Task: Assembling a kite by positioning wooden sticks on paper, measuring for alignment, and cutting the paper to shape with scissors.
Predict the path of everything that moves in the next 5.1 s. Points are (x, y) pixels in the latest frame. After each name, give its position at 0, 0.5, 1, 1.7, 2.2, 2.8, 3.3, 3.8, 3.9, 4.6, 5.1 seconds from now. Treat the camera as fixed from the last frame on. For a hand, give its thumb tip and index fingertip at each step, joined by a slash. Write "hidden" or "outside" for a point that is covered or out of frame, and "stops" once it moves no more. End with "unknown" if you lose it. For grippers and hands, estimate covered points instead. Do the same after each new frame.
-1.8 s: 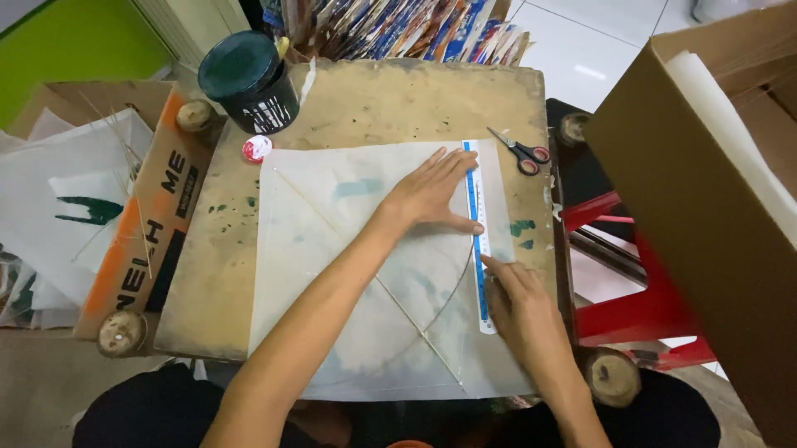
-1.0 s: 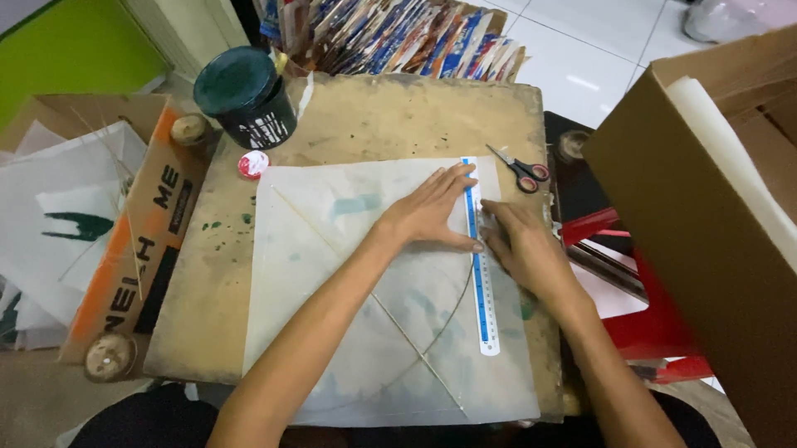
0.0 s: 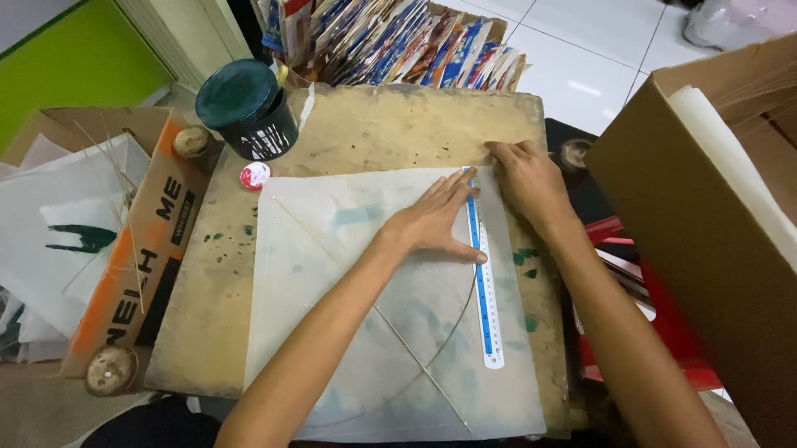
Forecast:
left hand: (489, 269)/(480, 188) (489, 266)/(480, 192) (491, 268)/(477, 191) (489, 270)/(476, 197) (491, 267)/(477, 196) (490, 267)/(477, 193) (488, 267)/(473, 172) (488, 268)/(472, 172) (489, 268)/(472, 172) (489, 268)/(477, 192) (487, 266)/(475, 191)
right hand: (502, 169)/(491, 153) (495, 172)/(488, 149) (486, 171)/(482, 144) (485, 173)/(482, 145) (489, 170)/(486, 140) (495, 185)/(486, 150) (495, 190)/(501, 147) (492, 194)/(493, 161) (493, 192)/(495, 161) (494, 200)/(498, 169) (492, 198)/(506, 163)

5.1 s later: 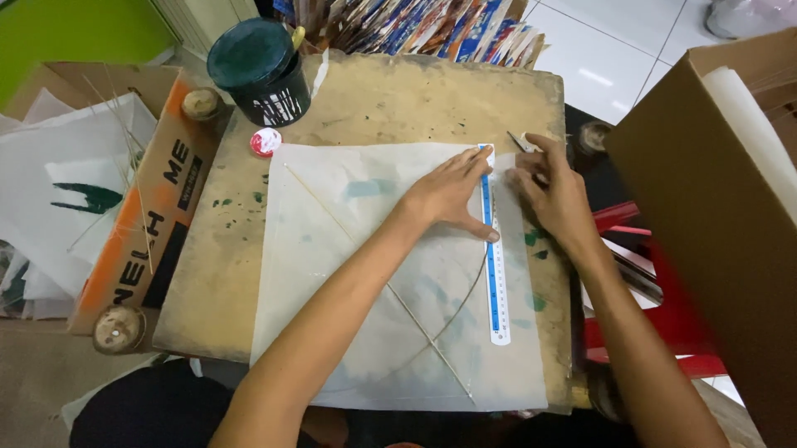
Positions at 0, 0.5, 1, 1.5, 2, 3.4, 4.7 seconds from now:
left hand: (499, 245)/(490, 169) (501, 247)/(490, 163) (500, 247)/(489, 173) (501, 243)/(490, 176) (500, 241)/(489, 183) (499, 240)/(490, 201) (493, 240)/(489, 204)
right hand: (509, 176)/(526, 141) (513, 190)/(519, 149) (506, 190)/(518, 149) (504, 194)/(512, 156) (505, 194)/(514, 159) (506, 201)/(529, 158) (508, 216)/(518, 176)

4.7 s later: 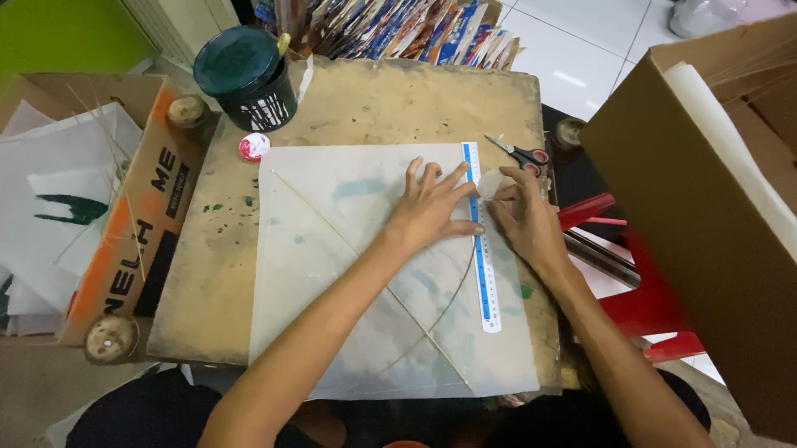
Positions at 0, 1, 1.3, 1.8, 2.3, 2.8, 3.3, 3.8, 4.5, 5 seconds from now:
left hand: (479, 232)/(474, 197) (482, 243)/(477, 196) (482, 244)/(478, 215) (488, 254)/(474, 221) (486, 264)/(475, 221) stops
right hand: (493, 208)/(500, 168) (494, 210)/(511, 163) (497, 209)/(512, 162) (494, 214)/(507, 167) (498, 230)/(518, 179) (486, 225)/(521, 172) (487, 223)/(505, 178) (490, 223)/(505, 178) (488, 223)/(503, 175) (495, 226)/(512, 176)

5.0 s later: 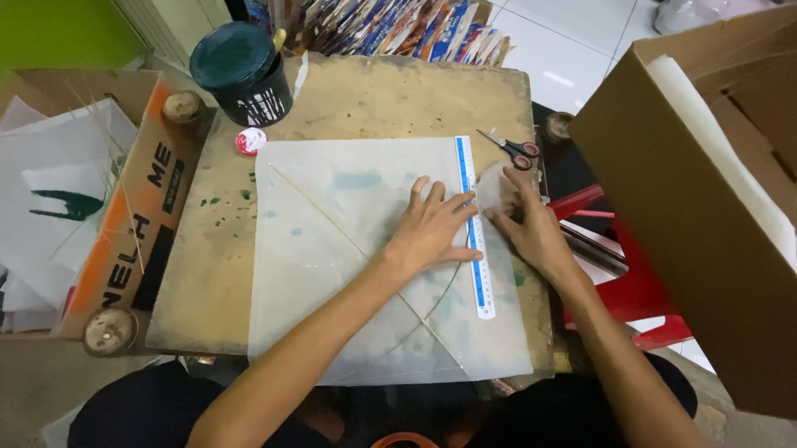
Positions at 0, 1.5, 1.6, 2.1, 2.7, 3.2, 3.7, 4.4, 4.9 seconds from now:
left hand: (480, 258)/(473, 213) (483, 272)/(479, 221) (483, 270)/(478, 224) (483, 269)/(475, 236) (489, 286)/(476, 238) (488, 286)/(477, 239) (488, 289)/(476, 240) (486, 291)/(478, 253) (484, 295)/(477, 257)
right hand: (489, 216)/(504, 168) (484, 236)/(509, 187) (486, 233)/(510, 190) (486, 230)/(505, 196) (486, 240)/(511, 194) (486, 240)/(513, 204) (487, 253)/(510, 211) (488, 256)/(514, 214) (488, 267)/(510, 222)

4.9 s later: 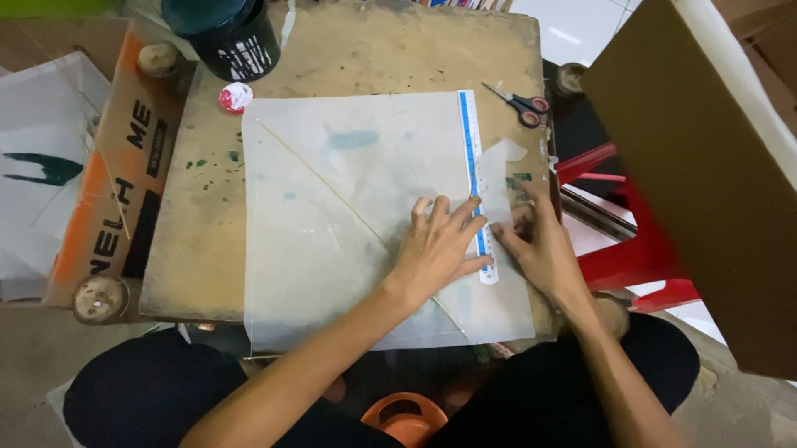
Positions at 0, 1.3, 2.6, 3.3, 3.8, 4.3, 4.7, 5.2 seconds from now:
left hand: (487, 259)/(481, 220) (490, 268)/(488, 241) (488, 278)/(489, 263) (488, 277)/(489, 264) (489, 277)/(487, 264) (490, 279)/(489, 265) (483, 283)/(486, 258) (471, 291)/(479, 265)
right hand: (492, 230)/(516, 182) (490, 252)/(512, 198) (496, 267)/(518, 216) (505, 273)/(536, 218) (503, 278)/(531, 225) (492, 229)/(493, 182) (493, 288)/(502, 249) (488, 290)/(479, 264)

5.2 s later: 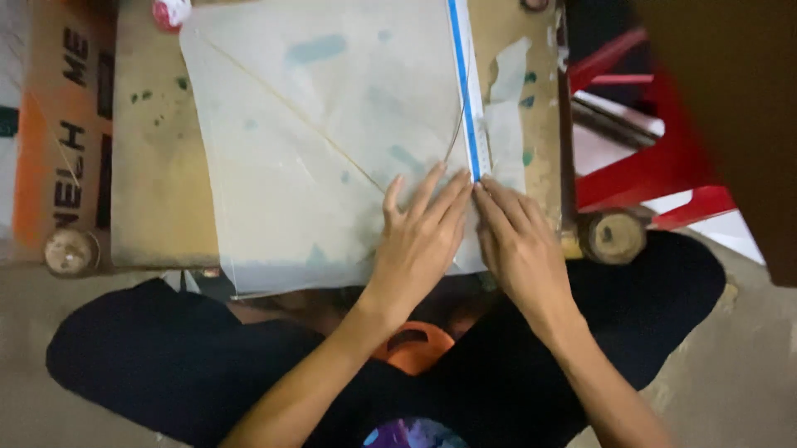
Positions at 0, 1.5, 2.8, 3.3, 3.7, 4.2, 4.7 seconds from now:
blue and white ruler: (468, 90) (478, 142) (600, 53) (508, 11) outside outside outside
left hand: (463, 219)/(471, 189) (465, 270)/(458, 203) (469, 134)/(476, 106) (463, 133)/(466, 107) (462, 143)/(465, 111) stops
right hand: (482, 217)/(471, 188) (497, 273)/(486, 241) (649, 130)/(653, 112) (541, 125)/(528, 109) (537, 96)/(528, 80) (515, 11)/(510, 10) (446, 5)/outside

